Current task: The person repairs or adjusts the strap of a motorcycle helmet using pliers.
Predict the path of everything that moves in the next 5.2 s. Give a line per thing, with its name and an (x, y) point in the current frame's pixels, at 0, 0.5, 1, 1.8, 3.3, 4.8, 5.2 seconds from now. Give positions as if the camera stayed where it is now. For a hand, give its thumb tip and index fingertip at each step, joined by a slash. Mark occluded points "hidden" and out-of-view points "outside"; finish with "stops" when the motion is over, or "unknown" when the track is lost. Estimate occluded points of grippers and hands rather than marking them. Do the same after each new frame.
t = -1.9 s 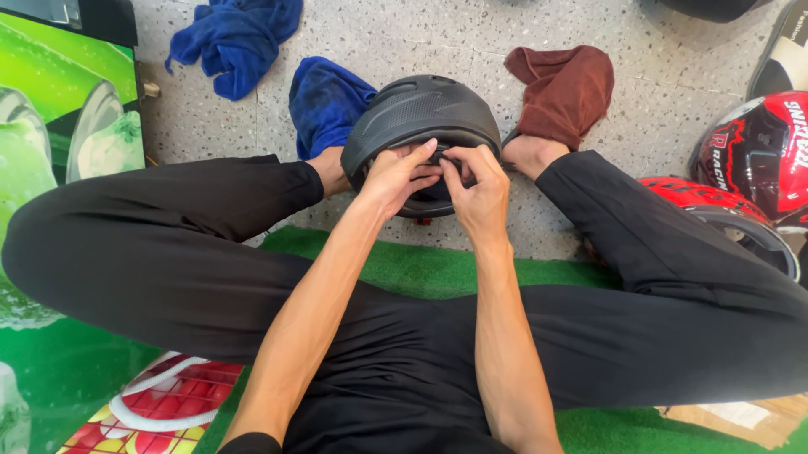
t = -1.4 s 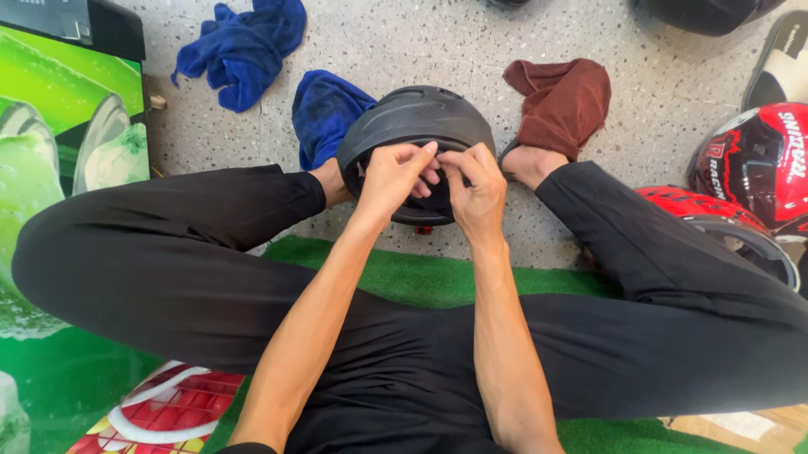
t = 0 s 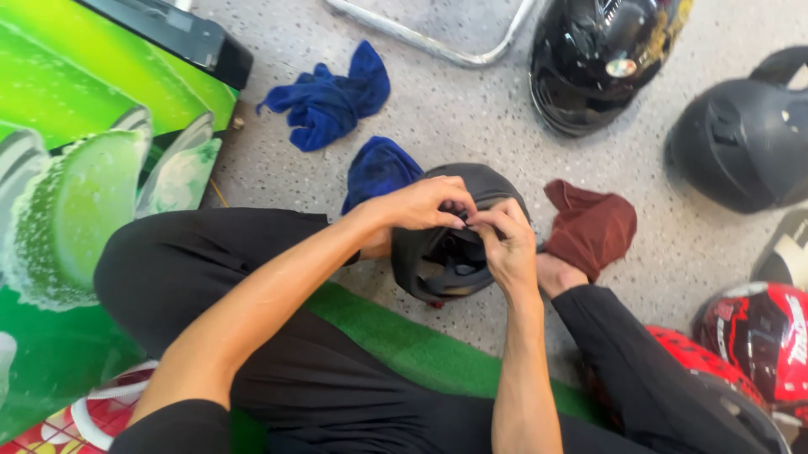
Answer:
red strap buckle: hidden (492, 236) (476, 217) (464, 212) stops
left hand: (459, 229)/(471, 219) (452, 210)/(448, 199) (453, 213)/(453, 204) stops
right hand: (473, 226)/(471, 220) (471, 227)/(481, 215) (468, 224)/(468, 202) (463, 223)/(467, 209) (461, 218)/(465, 214) (466, 217)/(468, 208) (460, 217)/(462, 209)

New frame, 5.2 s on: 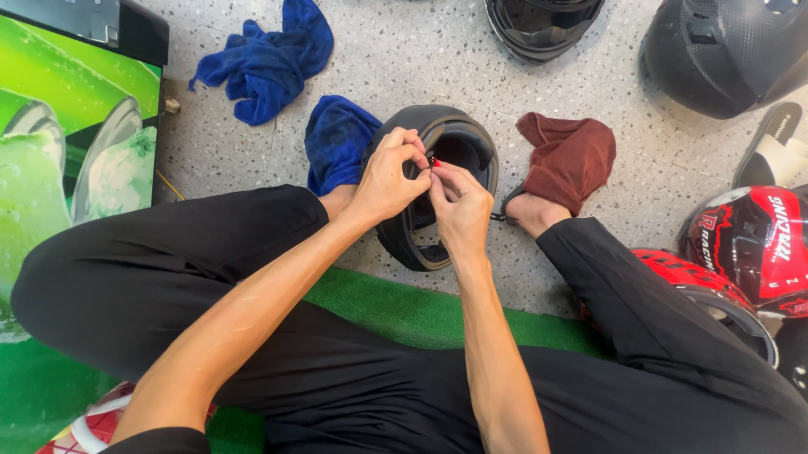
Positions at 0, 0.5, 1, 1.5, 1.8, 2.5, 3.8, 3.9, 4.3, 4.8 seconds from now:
red strap buckle: (436, 163) (435, 165) (436, 167) (438, 171) hidden hidden (422, 174) (422, 174) (423, 164) (435, 163)
left hand: (428, 174)/(420, 169) (425, 179)/(419, 168) (428, 182)/(430, 165) (428, 184)/(428, 168) (426, 184)/(430, 165) (428, 185)/(427, 167) (415, 183)/(434, 175) (415, 184)/(435, 170) (419, 175)/(433, 162) (437, 172)/(442, 155)

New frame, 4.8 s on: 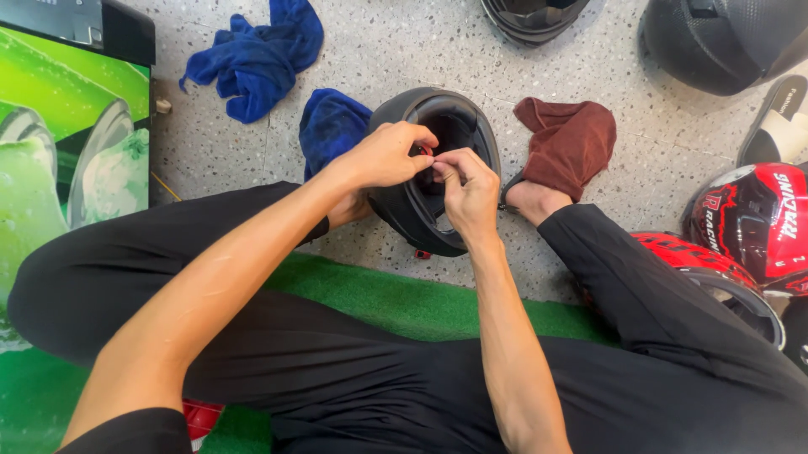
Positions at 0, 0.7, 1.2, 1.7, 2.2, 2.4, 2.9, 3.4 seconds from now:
red strap buckle: (427, 151) hidden hidden hidden (453, 156) (456, 165) (463, 171) (456, 172)
left hand: (430, 160)/(434, 143) (431, 158)/(440, 150) (446, 172)/(446, 155) (451, 172)/(456, 152) (445, 173)/(447, 149) (439, 175)/(443, 155) (438, 172)/(446, 163) (424, 180)/(436, 174)
right hand: (440, 161)/(436, 160) (454, 159)/(456, 157) (455, 157)/(457, 157) (466, 157)/(465, 158) (456, 166)/(454, 159) (450, 173)/(460, 146) (458, 177)/(469, 163) (452, 179)/(469, 172)

